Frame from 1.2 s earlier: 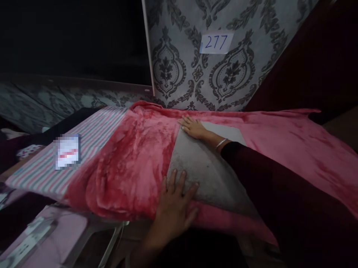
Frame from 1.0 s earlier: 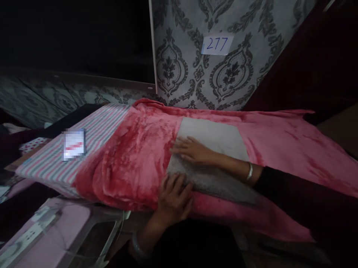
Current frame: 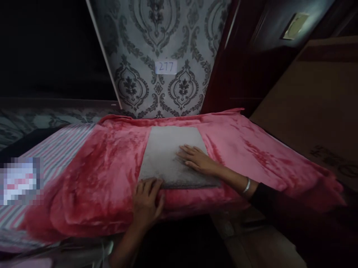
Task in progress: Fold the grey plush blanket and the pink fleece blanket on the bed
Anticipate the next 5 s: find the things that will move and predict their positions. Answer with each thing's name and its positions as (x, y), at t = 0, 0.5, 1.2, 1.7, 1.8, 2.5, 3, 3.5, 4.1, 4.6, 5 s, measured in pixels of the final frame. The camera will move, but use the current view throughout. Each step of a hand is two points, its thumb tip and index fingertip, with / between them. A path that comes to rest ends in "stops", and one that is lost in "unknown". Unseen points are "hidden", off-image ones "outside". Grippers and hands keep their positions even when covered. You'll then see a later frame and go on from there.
left hand: (163, 190)/(165, 180) (199, 192)/(204, 177) (204, 194)/(205, 176) (177, 188)/(174, 170) (172, 189)/(170, 171) (147, 176)/(143, 166) (147, 172)/(142, 164) (149, 172)/(144, 161) (141, 171)/(138, 161) (192, 192)/(192, 175) (191, 191)/(192, 174)
right hand: (182, 164)/(175, 155) (186, 145)/(182, 138) (182, 147)/(177, 139) (180, 170)/(174, 160) (180, 171)/(173, 161) (219, 177)/(218, 164) (211, 173)/(210, 173) (201, 171)/(202, 168) (217, 185)/(219, 176) (195, 186)/(192, 171) (207, 180)/(204, 167)

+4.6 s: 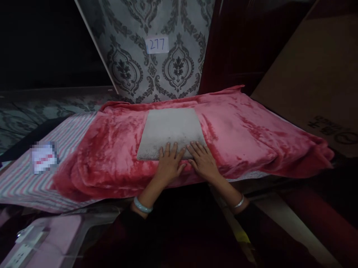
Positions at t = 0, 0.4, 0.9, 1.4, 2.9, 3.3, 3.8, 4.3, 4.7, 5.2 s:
left hand: (185, 164)/(185, 150) (184, 163)/(185, 149) (175, 164)/(174, 151) (174, 168)/(173, 154) (172, 162)/(172, 152) (170, 162)/(171, 153) (188, 163)/(190, 153) (187, 162)/(189, 154) (186, 162)/(188, 152) (179, 163)/(179, 152)
right hand: (188, 159)/(185, 147) (199, 153)/(197, 144) (175, 161)/(171, 149) (178, 155)/(175, 146) (171, 154)/(162, 149) (186, 131)/(183, 123) (189, 134)/(187, 127) (187, 121)/(184, 117) (178, 126)/(174, 120) (173, 120)/(171, 116)

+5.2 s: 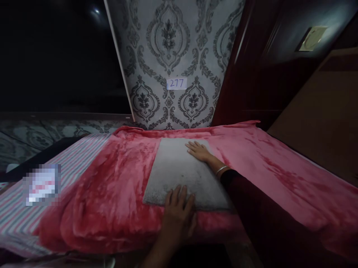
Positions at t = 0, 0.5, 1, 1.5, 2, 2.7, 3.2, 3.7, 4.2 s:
left hand: (194, 211)/(195, 196) (195, 212)/(195, 197) (196, 213)/(195, 197) (181, 215)/(181, 194) (180, 214)/(180, 193) (179, 208)/(180, 191) (179, 206)/(180, 189) (198, 210)/(199, 189) (201, 211)/(201, 191)
right hand: (187, 150)/(185, 145) (169, 164)/(165, 156) (171, 151)/(170, 145) (157, 156)/(156, 149) (159, 145)/(159, 141) (195, 156)/(193, 149) (215, 183)/(210, 171) (225, 188)/(224, 174) (209, 201)/(205, 184)

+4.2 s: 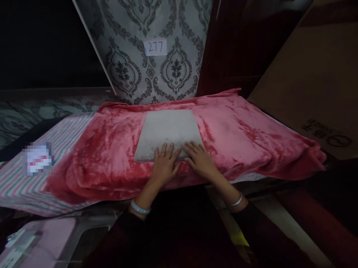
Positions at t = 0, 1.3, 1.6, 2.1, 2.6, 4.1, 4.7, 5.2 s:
left hand: (181, 163)/(181, 150) (178, 144)/(181, 134) (195, 150)/(203, 146) (179, 136)/(180, 127) (152, 144)/(153, 135) (144, 151)/(143, 142) (140, 150)/(139, 144) unknown
right hand: (187, 156)/(184, 144) (187, 163)/(181, 156) (187, 164)/(182, 156) (189, 163)/(184, 155) (190, 165)/(184, 156) (193, 151)/(197, 146) (199, 152)/(199, 150) (193, 139)/(191, 139)

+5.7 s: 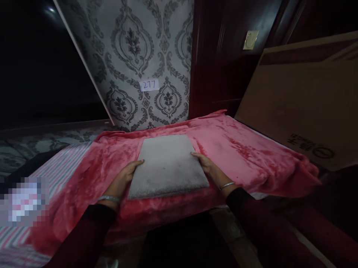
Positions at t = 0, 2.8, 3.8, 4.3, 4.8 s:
grey plush blanket: (167, 165) hidden outside outside outside
left hand: (146, 163)/(146, 161) outside outside unknown

